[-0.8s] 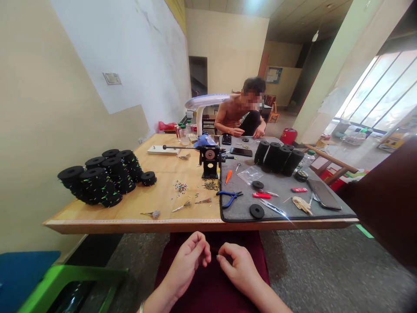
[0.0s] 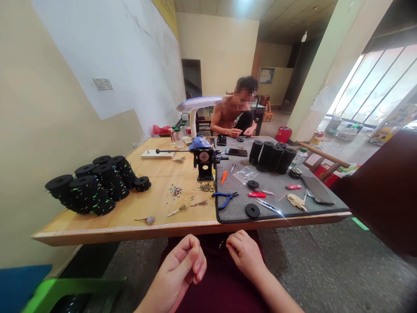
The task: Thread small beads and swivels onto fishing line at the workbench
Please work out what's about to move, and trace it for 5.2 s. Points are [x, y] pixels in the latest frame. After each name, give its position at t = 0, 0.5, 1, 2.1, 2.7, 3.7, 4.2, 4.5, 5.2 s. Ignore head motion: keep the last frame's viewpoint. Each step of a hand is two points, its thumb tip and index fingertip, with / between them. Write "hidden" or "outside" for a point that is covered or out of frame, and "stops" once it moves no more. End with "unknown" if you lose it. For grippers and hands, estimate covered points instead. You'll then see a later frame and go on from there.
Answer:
bundle of wire bead threaders with white stem: [178, 210] [178, 210] [178, 210] hidden [182, 208] [205, 257] [206, 260] [208, 256] [206, 254]
left hand: [200, 246]/[196, 258] [204, 254]/[202, 268] [197, 250]/[195, 262] [196, 208]/[197, 208] [180, 212]/[181, 204] [211, 248]/[204, 252] [212, 250]/[205, 254] [213, 248]/[206, 252] [209, 244]/[205, 247]
right hand: [229, 244]/[225, 249] [236, 241]/[230, 236] [196, 257]/[195, 256] [216, 238]/[219, 245] [215, 239]/[216, 246] [207, 242]/[212, 248] [207, 245]/[211, 251] [208, 243]/[213, 249] [208, 244]/[214, 253]

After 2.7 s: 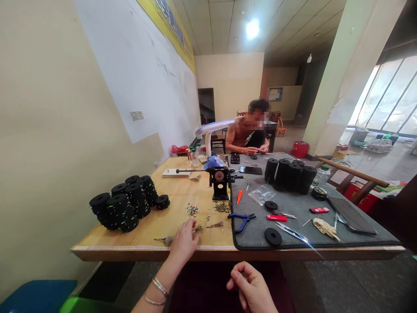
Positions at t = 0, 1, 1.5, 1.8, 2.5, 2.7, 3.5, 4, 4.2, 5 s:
bundle of wire bead threaders with white stem: [197, 229] [223, 290] [224, 293] [226, 288] [223, 286] [221, 284] [218, 282] [219, 283] [220, 282] [222, 288]
left hand: [196, 234]/[197, 225] [228, 279]/[222, 284] [230, 281]/[223, 286] [231, 279]/[223, 284] [227, 274]/[222, 277] [226, 274]/[222, 276] [225, 276]/[223, 277] [225, 278]/[226, 283] [227, 281]/[225, 282] [228, 288]/[228, 288]
right hand: [233, 267]/[234, 277] [224, 271]/[230, 280] [224, 274]/[228, 283] [225, 272]/[231, 281] [226, 274]/[232, 285] [224, 279]/[230, 290] [225, 278]/[230, 288] [226, 272]/[230, 281] [226, 272]/[230, 280] [230, 270]/[235, 277]

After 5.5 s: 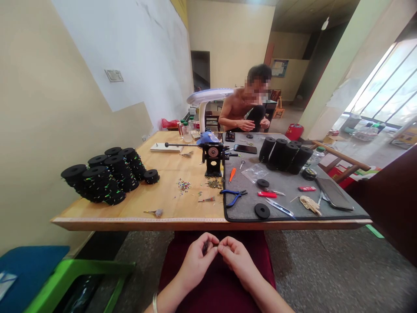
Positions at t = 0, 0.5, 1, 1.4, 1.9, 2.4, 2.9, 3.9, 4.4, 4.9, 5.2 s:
bundle of wire bead threaders with white stem: [207, 249] [195, 247] [202, 255] [200, 243] [195, 226] [190, 212] [187, 201] stops
bundle of wire bead threaders with orange band: [207, 200] [207, 200] [207, 200] [207, 200] [207, 200] [207, 200] [215, 198] [217, 242] [218, 245] [217, 241] [214, 239]
left hand: [219, 246]/[218, 246] [202, 231]/[203, 233] [219, 239]/[217, 244] [216, 238]/[214, 246] [214, 237]/[213, 243] [195, 201]/[197, 195] [210, 201]/[215, 198] [226, 243]/[218, 247] [226, 246]/[218, 249] [225, 245]/[219, 245] [223, 243]/[218, 235]
right hand: [217, 246]/[222, 251] [224, 248]/[228, 252] [220, 244]/[225, 252] [221, 242]/[219, 246] [217, 244]/[220, 250] [227, 234]/[230, 240] [233, 231]/[232, 237] [222, 236]/[225, 244] stops

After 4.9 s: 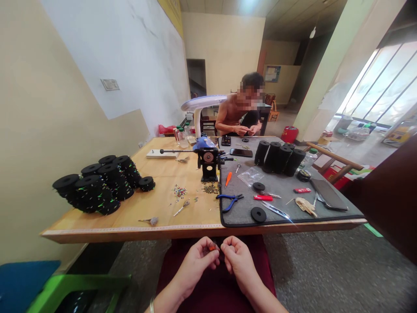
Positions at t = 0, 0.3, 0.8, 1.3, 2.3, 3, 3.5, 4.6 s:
bundle of wire bead threaders with orange band: [212, 248] [210, 245] [205, 241] [201, 245] [206, 251] [206, 250] [207, 254] hidden
left hand: [221, 251]/[215, 252] [219, 249]/[214, 241] [214, 243]/[209, 236] [213, 242]/[207, 235] [216, 247]/[213, 237] [218, 249]/[216, 246] [216, 255]/[217, 256] [205, 236]/[206, 237]
right hand: [220, 241]/[224, 249] [219, 241]/[224, 250] [218, 244]/[223, 254] [216, 249]/[221, 257] [219, 242]/[221, 249] [224, 237]/[226, 244] [222, 240]/[226, 247] [222, 254]/[226, 257]

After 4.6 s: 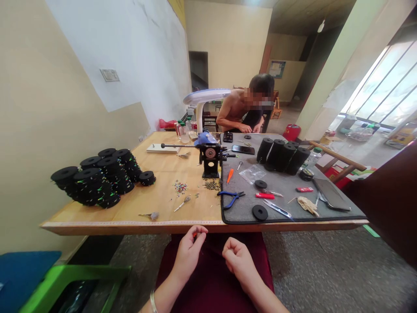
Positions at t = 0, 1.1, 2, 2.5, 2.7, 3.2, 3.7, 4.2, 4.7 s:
bundle of wire bead threaders with white stem: [182, 203] [182, 203] [186, 207] [188, 208] [204, 244] [212, 256] [213, 259] [213, 261] [214, 257]
left hand: [206, 233]/[207, 233] [216, 238]/[214, 247] [189, 198]/[191, 189] [192, 212]/[191, 211] [205, 236]/[202, 237] [217, 249]/[212, 253] [218, 251]/[212, 254] [218, 251]/[211, 254] [218, 248]/[214, 247]
right hand: [223, 251]/[227, 254] [214, 242]/[215, 242] [226, 237]/[227, 243] [224, 239]/[227, 246] [221, 240]/[224, 247] [214, 242]/[220, 249] [214, 245]/[216, 251] [215, 245]/[216, 252] [215, 243]/[220, 250]

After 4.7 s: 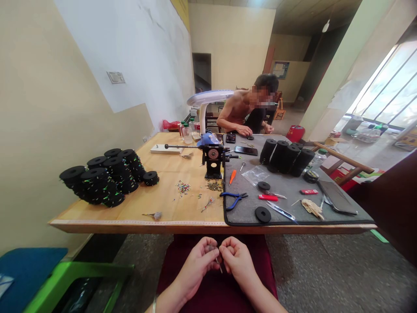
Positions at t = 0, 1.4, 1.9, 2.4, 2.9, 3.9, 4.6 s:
left hand: [221, 249]/[217, 249] [216, 244]/[214, 248] [219, 244]/[216, 250] [217, 243]/[215, 247] [219, 245]/[216, 250] [218, 246]/[215, 251] [222, 253]/[220, 258]

